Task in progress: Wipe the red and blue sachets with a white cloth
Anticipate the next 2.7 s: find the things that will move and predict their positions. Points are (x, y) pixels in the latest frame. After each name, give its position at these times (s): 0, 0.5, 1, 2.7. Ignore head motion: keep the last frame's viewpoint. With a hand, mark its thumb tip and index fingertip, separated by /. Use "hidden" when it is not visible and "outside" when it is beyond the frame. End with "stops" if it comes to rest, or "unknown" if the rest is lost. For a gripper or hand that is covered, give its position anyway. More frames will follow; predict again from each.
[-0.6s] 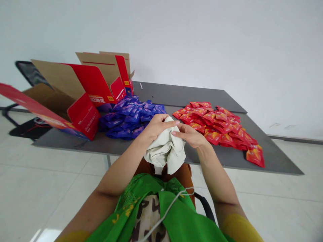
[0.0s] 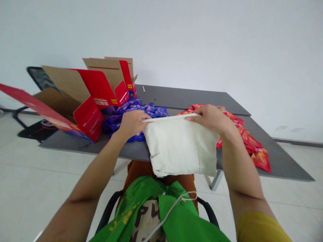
white cloth: (182, 145) (176, 135) (174, 140) (166, 142)
left hand: (150, 120)/(151, 119) (130, 135)/(140, 132) (136, 128)/(130, 123) (144, 132)/(145, 130)
right hand: (188, 117)/(196, 120) (218, 137)/(216, 135) (202, 128)/(204, 125) (175, 135)/(173, 134)

